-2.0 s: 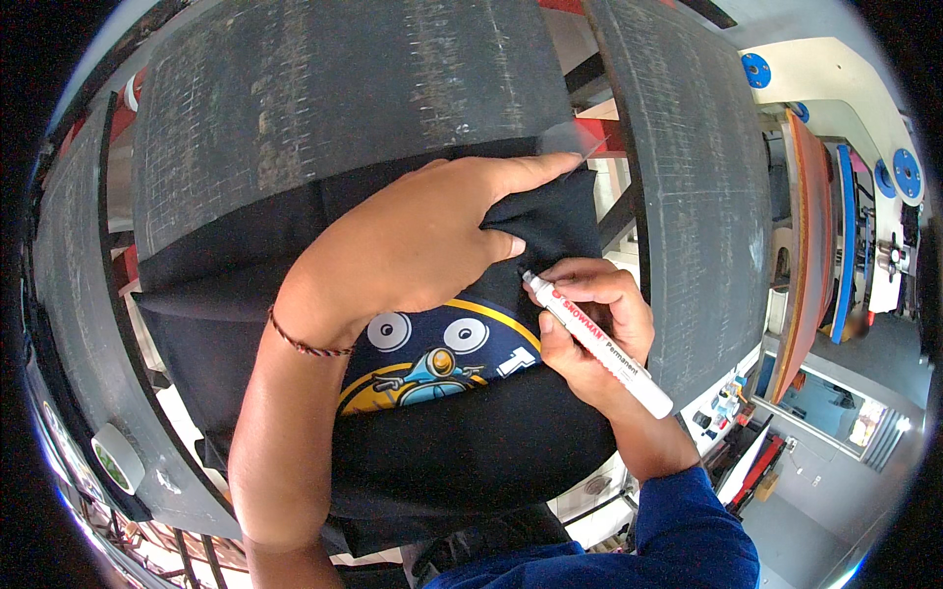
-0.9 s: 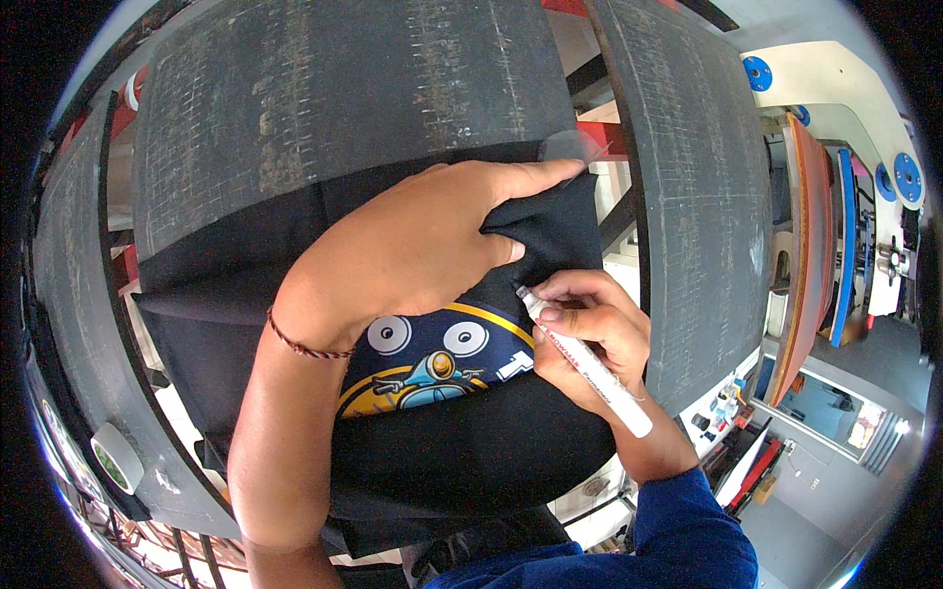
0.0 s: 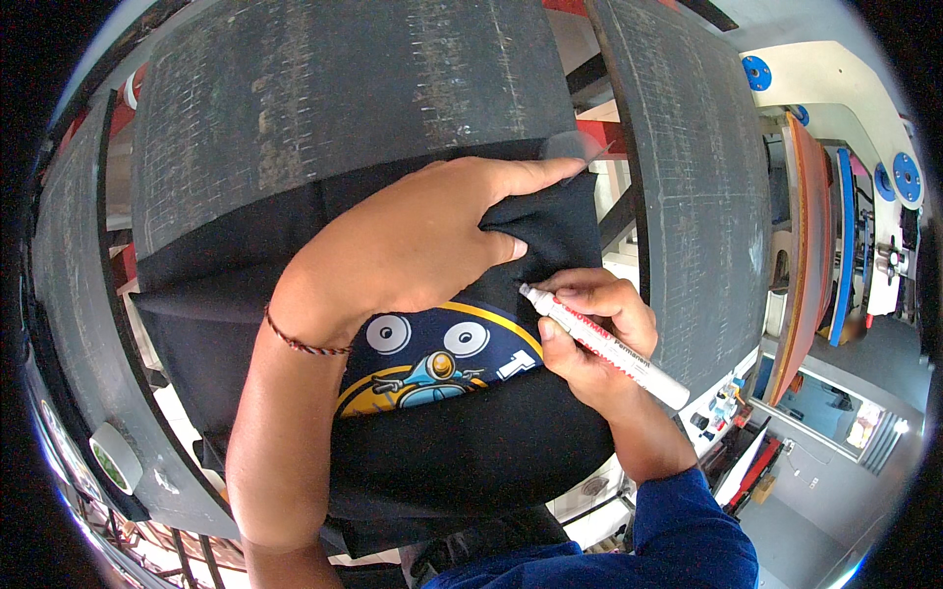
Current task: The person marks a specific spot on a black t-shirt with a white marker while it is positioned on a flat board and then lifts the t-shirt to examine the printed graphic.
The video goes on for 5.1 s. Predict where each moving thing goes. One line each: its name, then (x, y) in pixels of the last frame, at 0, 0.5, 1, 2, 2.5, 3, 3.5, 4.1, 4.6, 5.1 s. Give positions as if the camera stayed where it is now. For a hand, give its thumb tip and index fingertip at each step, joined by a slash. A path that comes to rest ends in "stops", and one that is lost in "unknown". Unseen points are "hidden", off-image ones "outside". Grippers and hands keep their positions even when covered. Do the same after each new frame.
white permanent marker: (604, 345) (611, 334) (608, 336) (610, 331) (610, 331) (654, 332) (598, 336) (583, 326) (623, 354) (599, 358)
piece of clear tape: (569, 149) (566, 147) (566, 147) (565, 148) (567, 149) (563, 142) (557, 130) (560, 149) (550, 138) (547, 140)
left hand: (503, 246)/(566, 165) (500, 243)/(563, 163) (502, 246)/(560, 167) (502, 246)/(562, 166) (502, 246)/(561, 165) (505, 276)/(556, 153) (501, 278)/(552, 145) (491, 275)/(549, 161) (500, 273)/(540, 151) unknown
right hand: (537, 320)/(563, 300) (539, 312)/(566, 291) (538, 313)/(564, 295) (538, 311)/(564, 290) (534, 313)/(563, 288) (598, 291)/(625, 254) (524, 299)/(577, 272) (525, 291)/(565, 266) (595, 383)/(584, 279) (536, 340)/(566, 309)

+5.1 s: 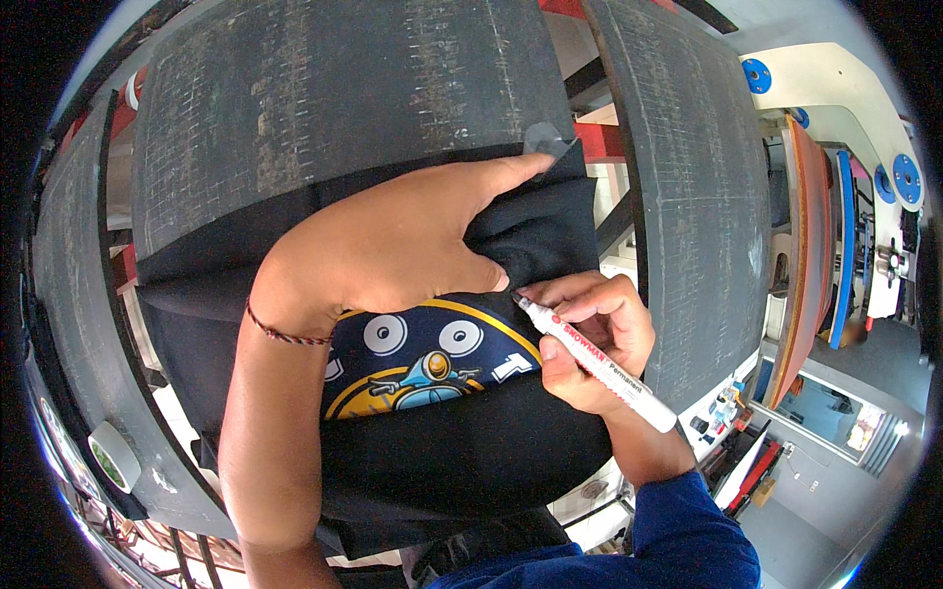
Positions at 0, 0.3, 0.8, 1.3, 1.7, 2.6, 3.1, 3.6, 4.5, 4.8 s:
white permanent marker: (595, 361) (590, 360) (597, 355) (593, 353) (594, 355) (593, 357) (664, 330) (613, 210) (620, 190) (484, 354)
black t-shirt with scooter print: (401, 357) (400, 356) (403, 354) (397, 357) (399, 357) (398, 358) (402, 360) (404, 374) (407, 386) (397, 385)
piece of clear tape: (544, 143) (542, 144) (541, 143) (538, 146) (542, 148) (543, 155) (540, 36) outside (194, 151) (335, 203)
right hand: (532, 343)/(562, 312) (526, 337)/(557, 313) (531, 333)/(563, 308) (536, 333)/(567, 308) (527, 331)/(561, 308) (531, 329)/(551, 316) (628, 280)/(639, 250) (575, 186)/(594, 156) (598, 165)/(609, 144) (468, 299)/(463, 268)

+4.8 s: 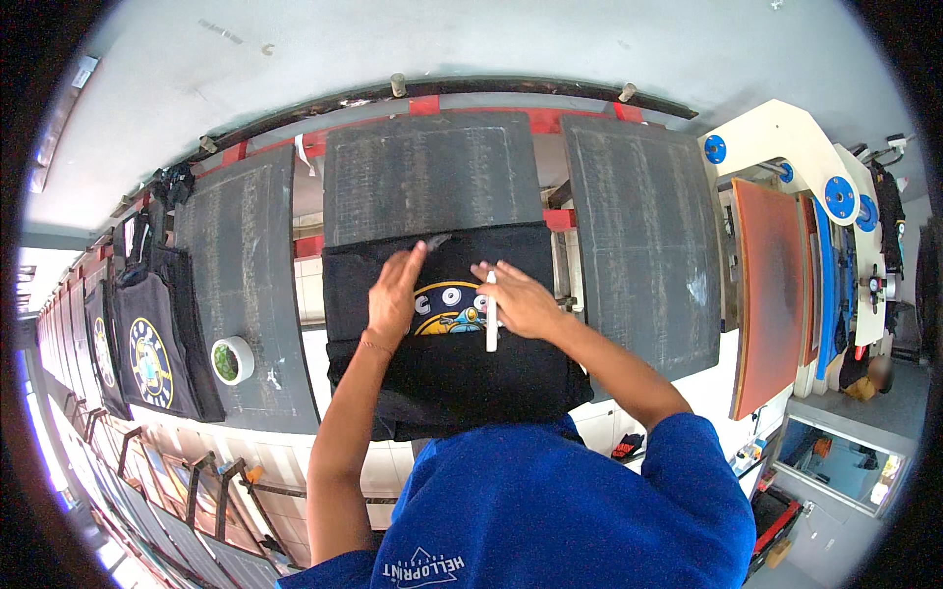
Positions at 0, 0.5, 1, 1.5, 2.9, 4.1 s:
white permanent marker: (492, 312) (538, 223) (581, 381) (576, 392) (649, 298) (649, 298)
piece of clear tape: (436, 241) (403, 200) (494, 261) (497, 277) (514, 282) (514, 262)
left hand: (404, 276)/(421, 242) (395, 247)/(396, 209) (444, 279)/(487, 261) (468, 299)/(495, 272) (485, 292)/(491, 270) (493, 266)/(506, 239)
right hand: (490, 294)/(489, 279) (536, 221)/(540, 205) (535, 371)/(533, 350) (532, 377)/(543, 362) (518, 279)/(527, 284) (506, 275)/(529, 268)

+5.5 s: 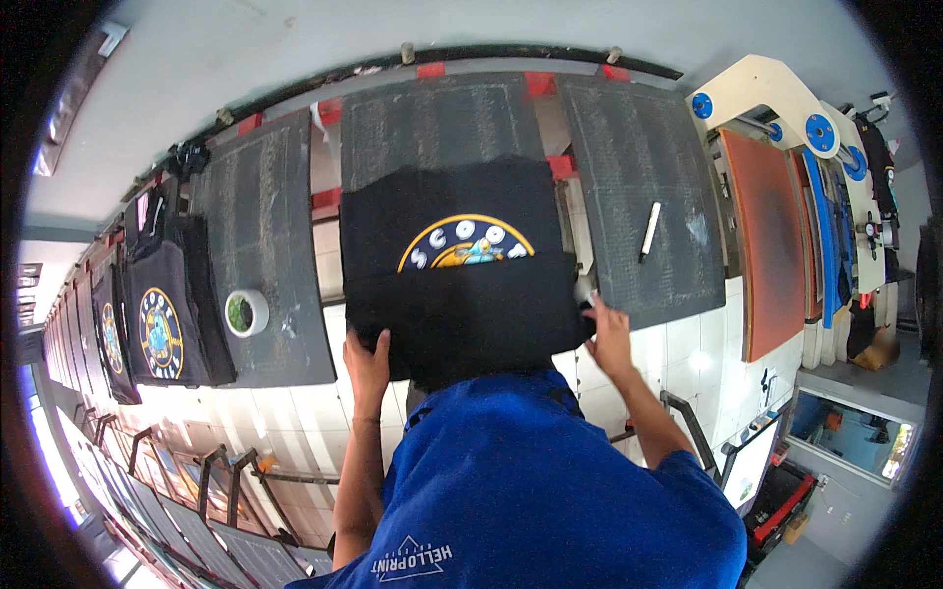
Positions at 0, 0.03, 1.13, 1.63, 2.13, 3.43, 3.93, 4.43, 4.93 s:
black t-shirt with scooter print: (461, 269) (461, 270) (460, 272) (461, 271) (467, 267) (459, 272) (458, 271) (457, 273) (481, 72)
piece of clear tape: (585, 292) (588, 287) (527, 306) (576, 287) (589, 134) (609, 217) (591, 275) (603, 305) (727, 166)
left hand: (383, 333)/(364, 329) (383, 332)/(362, 326) (406, 348)/(382, 343) (390, 322)/(396, 315) (335, 220)/(335, 213) (341, 290)/(354, 282) (366, 336)/(341, 327) (343, 366)/(341, 360) (217, 256)/(217, 260)
right hand: (590, 339)/(595, 295) (592, 339)/(597, 293) (506, 362)/(542, 311) (559, 337)/(585, 293) (577, 183)/(602, 141) (599, 233)/(611, 219) (571, 311)/(601, 272) (595, 338)/(614, 310) (737, 214)/(758, 197)

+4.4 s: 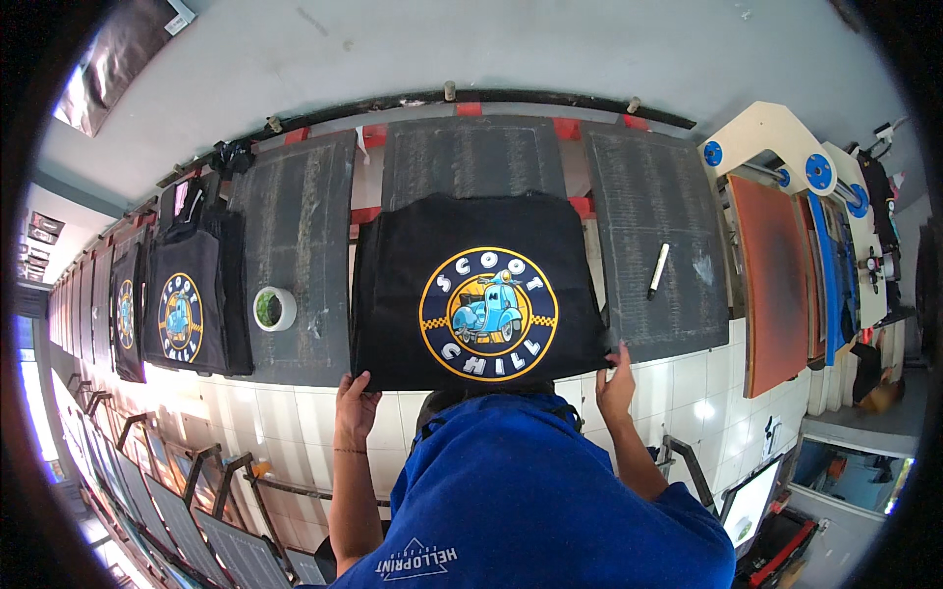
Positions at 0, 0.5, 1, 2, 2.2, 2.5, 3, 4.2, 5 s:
black t-shirt with scooter print: (480, 297) (523, 115) (452, 341) (231, 523) (191, 514) (143, 394) (149, 288) (173, 305) (189, 304)
piece of clear tape: (613, 337) (725, 203) (778, 202) (298, 316) (222, 376) (154, 269) (185, 300) (234, 332) (236, 340)
left hand: (363, 372)/(362, 367) (279, 237)/(279, 240) (220, 336)/(223, 334) outside (149, 559)/(147, 556) (69, 404)/(70, 398) (112, 324)/(114, 323) (127, 334)/(128, 329) (151, 354)/(149, 345)
right hand: (604, 368)/(623, 342) (734, 245)/(752, 229) (733, 223)/(762, 184) (310, 360)/(268, 292) (246, 409)/(203, 354) (171, 309)/(152, 260) (201, 336)/(184, 315) (241, 364)/(230, 335) (246, 371)/(234, 342)

